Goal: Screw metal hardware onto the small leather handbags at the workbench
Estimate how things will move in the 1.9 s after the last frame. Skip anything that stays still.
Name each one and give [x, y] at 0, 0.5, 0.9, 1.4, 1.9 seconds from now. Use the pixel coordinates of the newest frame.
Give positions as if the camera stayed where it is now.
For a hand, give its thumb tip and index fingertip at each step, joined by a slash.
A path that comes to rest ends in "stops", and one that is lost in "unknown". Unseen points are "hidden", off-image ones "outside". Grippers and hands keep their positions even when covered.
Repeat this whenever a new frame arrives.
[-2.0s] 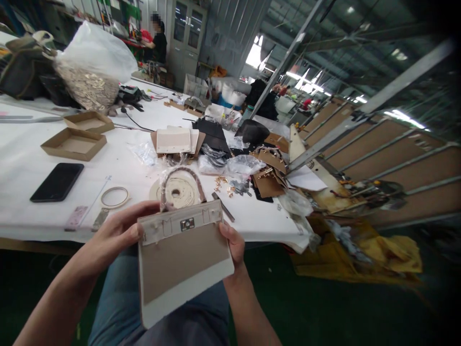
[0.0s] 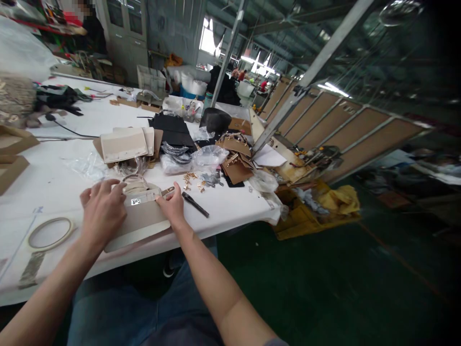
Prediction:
left hand: [125, 195]/[128, 185] [145, 204]/[147, 193] [153, 206]/[149, 192] stops
right hand: [157, 196]/[176, 182] [157, 196]/[173, 184] [166, 192]/[175, 182] [209, 180]/[208, 179] [208, 181]/[208, 180]

